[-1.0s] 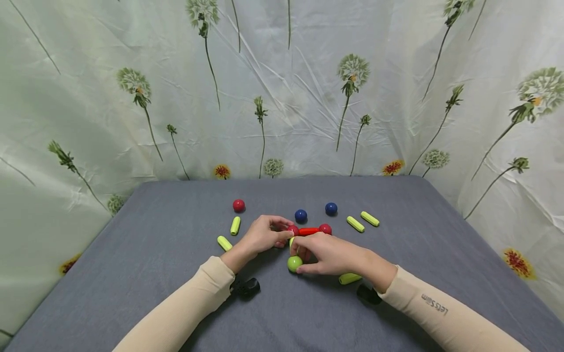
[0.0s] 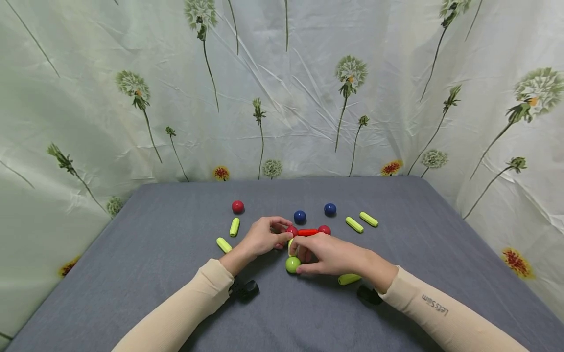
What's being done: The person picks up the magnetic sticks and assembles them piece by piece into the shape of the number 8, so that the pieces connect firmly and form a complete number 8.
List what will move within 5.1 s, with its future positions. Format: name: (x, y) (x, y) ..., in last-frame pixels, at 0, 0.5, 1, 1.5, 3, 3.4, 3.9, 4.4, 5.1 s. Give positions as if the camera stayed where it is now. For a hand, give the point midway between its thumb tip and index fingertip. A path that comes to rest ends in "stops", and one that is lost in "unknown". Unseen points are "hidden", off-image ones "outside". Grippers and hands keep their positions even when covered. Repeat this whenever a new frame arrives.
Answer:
yellow-green magnetic stick: (350, 279) (350, 279) (350, 279) (350, 279) (344, 272) (336, 269) (326, 267) (319, 265) (313, 265)
left hand: (291, 233) (290, 236) (291, 249) (293, 263) stops
right hand: (292, 266) (301, 263) (314, 262) (335, 264) (347, 277) (338, 275) (329, 272) (321, 271) (316, 270)

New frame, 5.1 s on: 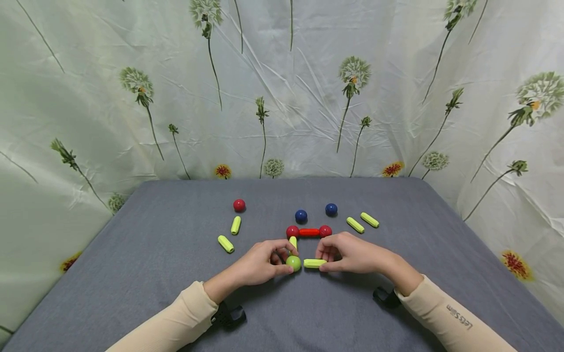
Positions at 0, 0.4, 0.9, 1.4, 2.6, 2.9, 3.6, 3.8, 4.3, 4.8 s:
right hand: (317, 269) (315, 269) (315, 269) (315, 268) (281, 211) (272, 205) (250, 202) (243, 202) (234, 206) (232, 209)

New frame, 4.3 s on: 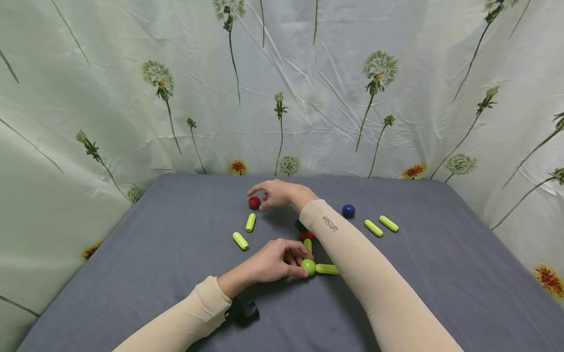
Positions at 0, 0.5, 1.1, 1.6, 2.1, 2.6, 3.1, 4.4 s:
red magnetic ball: (255, 202) (253, 203) (255, 202) (265, 206) (273, 209) (283, 205) (298, 205) (343, 236)
right hand: (250, 203) (247, 206) (249, 206) (258, 210) (266, 211) (276, 208) (292, 209) (339, 241)

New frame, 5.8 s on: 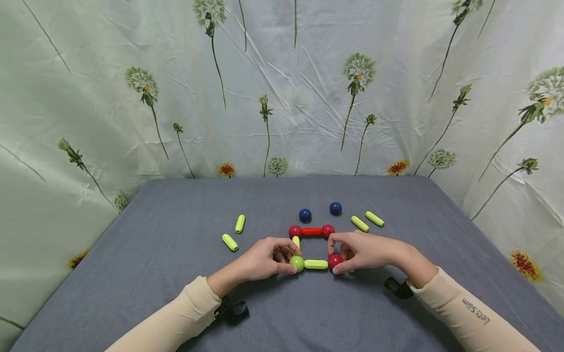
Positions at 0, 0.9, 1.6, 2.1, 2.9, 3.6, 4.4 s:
right hand: (331, 266) (330, 269) (332, 264) (346, 238) (355, 224) (352, 227) (352, 227)

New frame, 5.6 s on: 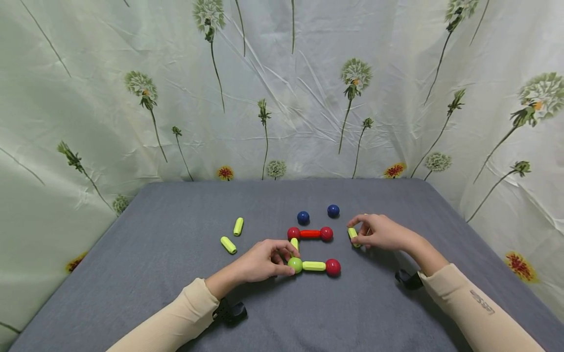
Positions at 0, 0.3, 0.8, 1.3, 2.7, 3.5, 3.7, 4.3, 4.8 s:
yellow-green magnetic stick: (353, 237) (352, 239) (347, 243) (340, 247) (331, 247) stops
right hand: (348, 237) (347, 238) (342, 242) (335, 246) (327, 247) stops

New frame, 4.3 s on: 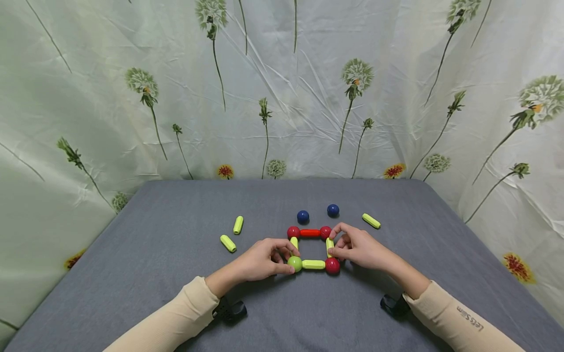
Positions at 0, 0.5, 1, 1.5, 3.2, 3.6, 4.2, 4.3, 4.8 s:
left hand: (295, 266) (295, 266) (295, 266) (295, 266) (283, 255) (256, 243) (221, 243) stops
right hand: (328, 248) (327, 248) (328, 247) (328, 250) (330, 263) stops

